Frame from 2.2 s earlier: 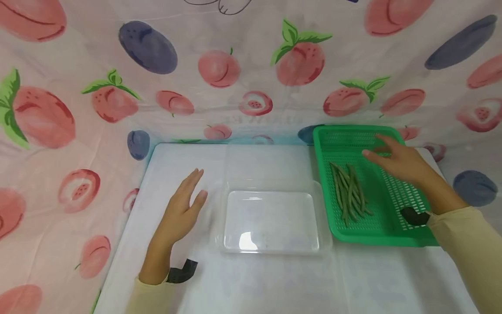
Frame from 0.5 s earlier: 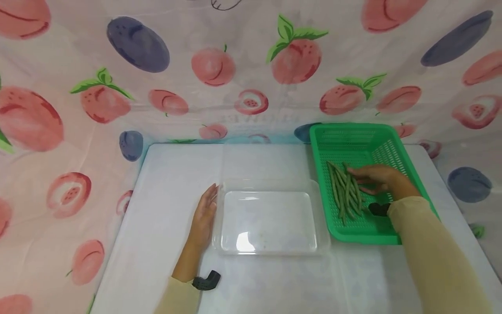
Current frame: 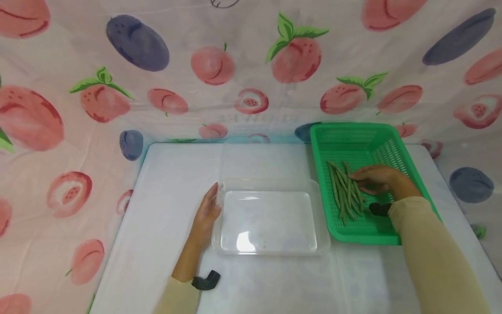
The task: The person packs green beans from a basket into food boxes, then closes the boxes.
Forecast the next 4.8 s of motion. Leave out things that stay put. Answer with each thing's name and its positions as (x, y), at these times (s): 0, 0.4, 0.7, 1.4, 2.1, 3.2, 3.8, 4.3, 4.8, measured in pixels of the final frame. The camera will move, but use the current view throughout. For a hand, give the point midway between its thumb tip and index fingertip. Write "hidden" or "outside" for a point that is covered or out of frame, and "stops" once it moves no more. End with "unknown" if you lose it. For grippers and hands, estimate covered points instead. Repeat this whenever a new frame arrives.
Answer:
green bean: (356, 187) (351, 185) (352, 184) (353, 183) (356, 173) (330, 178) (305, 182) (290, 191) (280, 195)
right hand: (349, 178) (350, 177) (350, 177) (351, 175) (354, 162) (325, 165) (303, 171) (288, 179) (277, 184)

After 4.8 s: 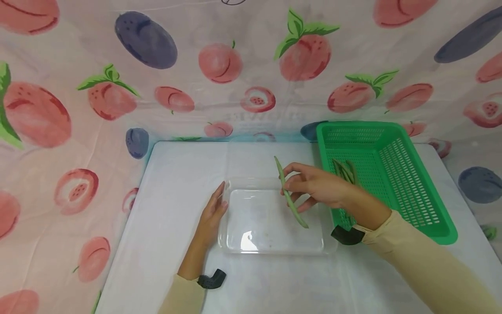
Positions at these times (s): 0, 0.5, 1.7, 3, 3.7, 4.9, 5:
green bean: (287, 194) (273, 198) (247, 205) (252, 211) (238, 224) stops
right hand: (284, 183) (269, 187) (244, 196) (250, 200) (263, 186) (353, 159) (354, 161)

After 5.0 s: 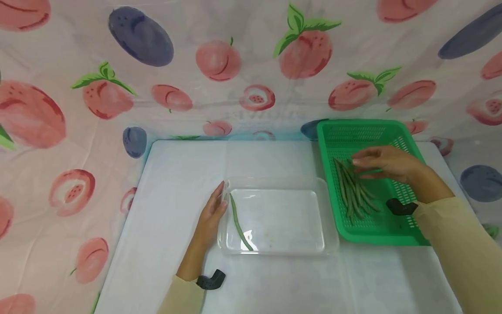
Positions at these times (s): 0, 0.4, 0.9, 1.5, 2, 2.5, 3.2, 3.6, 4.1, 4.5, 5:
green bean: hidden hidden (359, 183) (361, 182) (362, 184) (368, 185) (372, 179) (364, 173) (341, 173) (325, 179) (306, 190)
right hand: (355, 160) (358, 165) (352, 171) (355, 169) (355, 171) (361, 174) (366, 166) (356, 161) (338, 163) (322, 170) (301, 182)

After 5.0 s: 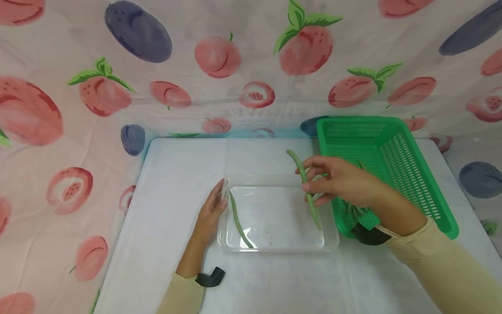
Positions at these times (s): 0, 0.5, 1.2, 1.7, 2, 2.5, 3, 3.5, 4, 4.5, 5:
green bean: (307, 188) (288, 197) (266, 204) (260, 207) (256, 208) (253, 208) (253, 209) (246, 215) stops
right hand: (301, 180) (282, 189) (261, 198) (255, 200) (251, 201) (248, 202) (249, 202) (252, 202) (273, 189) (319, 159) (357, 148)

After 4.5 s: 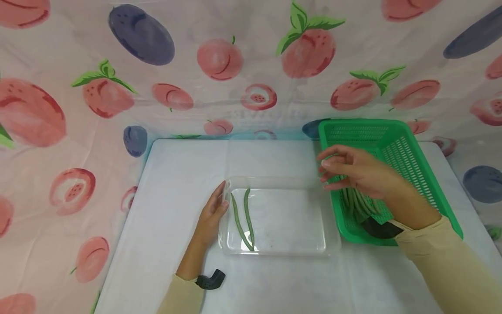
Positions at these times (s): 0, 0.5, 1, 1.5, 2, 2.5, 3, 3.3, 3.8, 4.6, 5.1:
green bean: (371, 188) (371, 188) (371, 188) (371, 188) (371, 188) (366, 191) (365, 191) (367, 189) (369, 186) (368, 184) (355, 181)
right hand: (321, 162) (359, 150) (372, 152) (368, 164) (366, 167) (357, 173) (353, 178) (356, 174) (359, 168) (358, 163) (347, 165)

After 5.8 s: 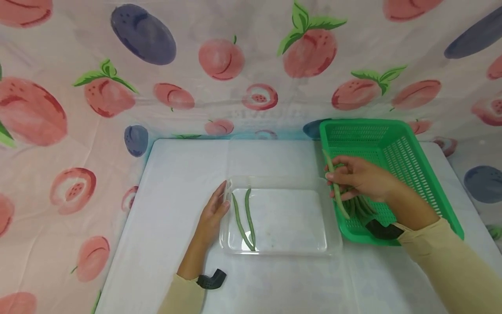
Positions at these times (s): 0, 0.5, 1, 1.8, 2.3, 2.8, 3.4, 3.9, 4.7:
green bean: (336, 186) (320, 190) (308, 193) (291, 199) (279, 205) (273, 206) (270, 207) (262, 218) (262, 218)
right hand: (328, 172) (311, 181) (300, 186) (284, 192) (273, 197) (267, 199) (264, 200) (268, 199) (304, 171)

